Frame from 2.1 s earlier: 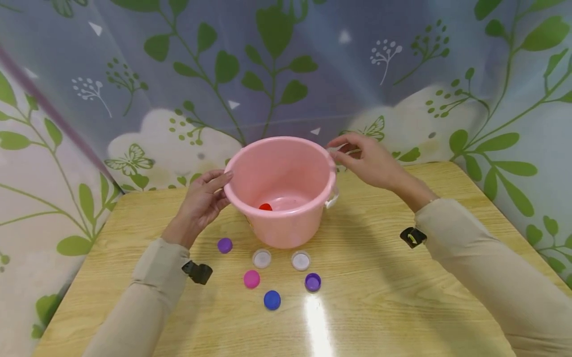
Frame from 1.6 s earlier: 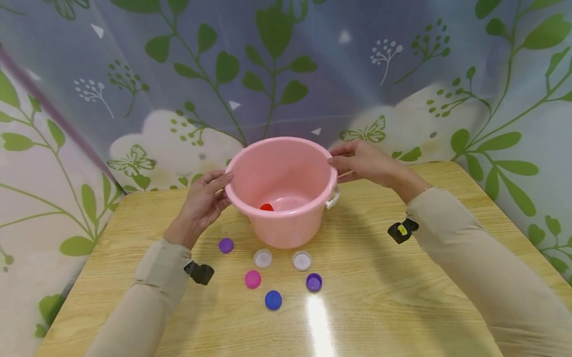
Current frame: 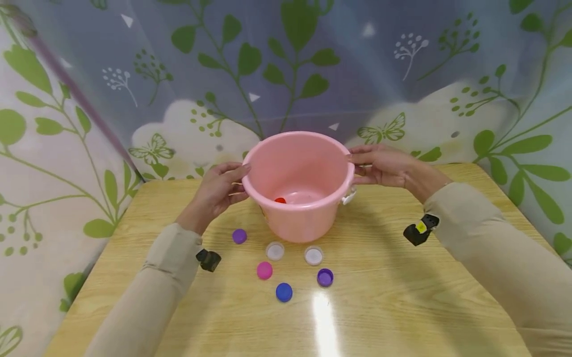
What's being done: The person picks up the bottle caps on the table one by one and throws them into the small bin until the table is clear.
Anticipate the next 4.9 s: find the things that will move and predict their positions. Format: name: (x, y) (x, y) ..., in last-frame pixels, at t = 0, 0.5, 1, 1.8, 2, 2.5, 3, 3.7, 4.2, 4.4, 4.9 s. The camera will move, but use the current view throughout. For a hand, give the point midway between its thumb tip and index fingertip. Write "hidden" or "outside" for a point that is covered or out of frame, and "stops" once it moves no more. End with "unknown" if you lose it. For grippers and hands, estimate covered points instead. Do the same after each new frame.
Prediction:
purple bottle cap: (240, 236) (240, 236) (240, 236) (240, 234) (241, 235) (234, 225) (212, 173) (270, 165) (274, 174) (276, 176) hidden
left hand: (252, 167) (244, 173) (246, 222) (247, 234) (247, 235) (242, 222) (222, 172) (276, 167) (282, 175) (284, 178) (284, 172)

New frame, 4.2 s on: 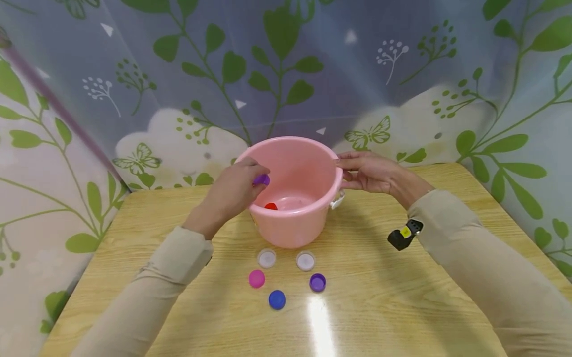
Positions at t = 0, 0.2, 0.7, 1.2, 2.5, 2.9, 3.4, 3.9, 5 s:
pink bottle cap: (256, 279) (256, 279) (256, 279) (256, 279) (257, 278) (256, 278) (255, 277) (254, 277) (217, 180)
left hand: (270, 181) (273, 183) (272, 178) (244, 167) (264, 275) (264, 274) (261, 275) (260, 274) (229, 183)

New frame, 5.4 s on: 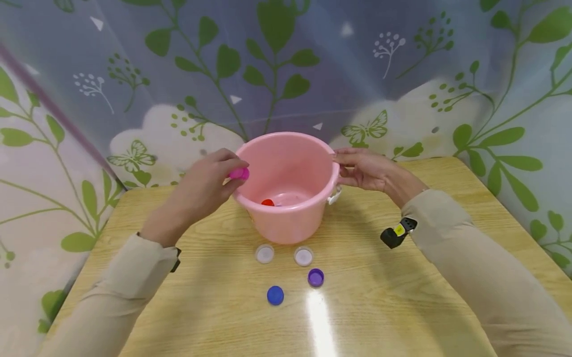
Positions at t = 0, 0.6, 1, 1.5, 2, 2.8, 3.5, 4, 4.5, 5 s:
pink bottle cap: (240, 174) (267, 188) hidden hidden hidden hidden hidden hidden hidden hidden
blue bottle cap: (275, 296) (275, 296) (275, 296) (275, 296) (275, 296) (275, 296) (276, 299) (276, 300) (275, 278) (271, 216)
left hand: (250, 178) (277, 193) (277, 192) (278, 186) (287, 233) (283, 296) (280, 297) (280, 297) (280, 276) (280, 219)

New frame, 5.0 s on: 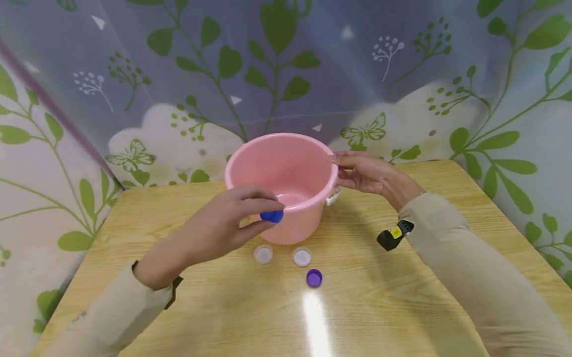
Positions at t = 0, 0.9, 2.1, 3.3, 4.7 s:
blue bottle cap: (272, 215) (290, 191) hidden hidden hidden
left hand: (280, 219) (300, 193) (298, 192) (273, 257) (262, 260)

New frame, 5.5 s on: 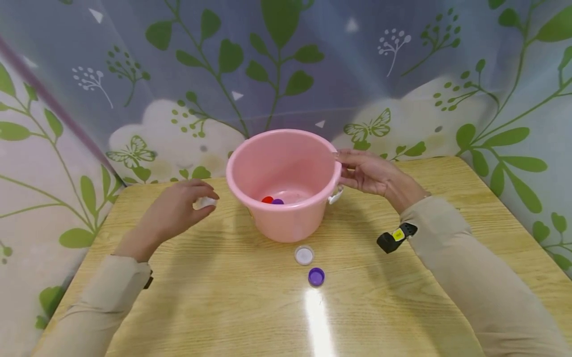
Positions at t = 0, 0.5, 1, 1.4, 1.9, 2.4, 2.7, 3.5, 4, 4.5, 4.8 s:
white bottle cap: (206, 202) (216, 158) (256, 163) (257, 169) (256, 168) hidden hidden hidden hidden hidden hidden
left hand: (220, 202) (230, 160) (267, 167) (267, 172) (266, 170) (262, 161) (258, 150) (313, 241) (328, 272) (322, 282) (318, 281)

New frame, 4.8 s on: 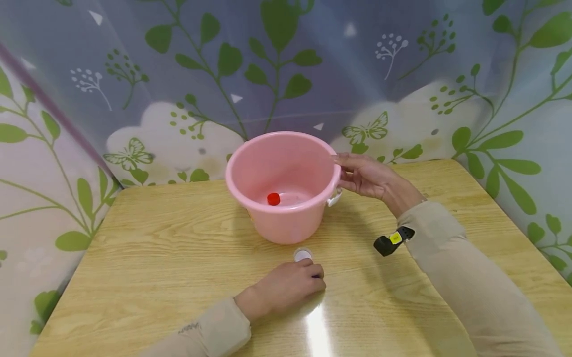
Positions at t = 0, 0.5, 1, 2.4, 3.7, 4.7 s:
dark purple bottle cap: (315, 277) (312, 275) (307, 274) (264, 161) (264, 202) (264, 202)
left hand: (317, 283) (316, 282) (310, 271) (273, 163) (261, 149) (315, 255)

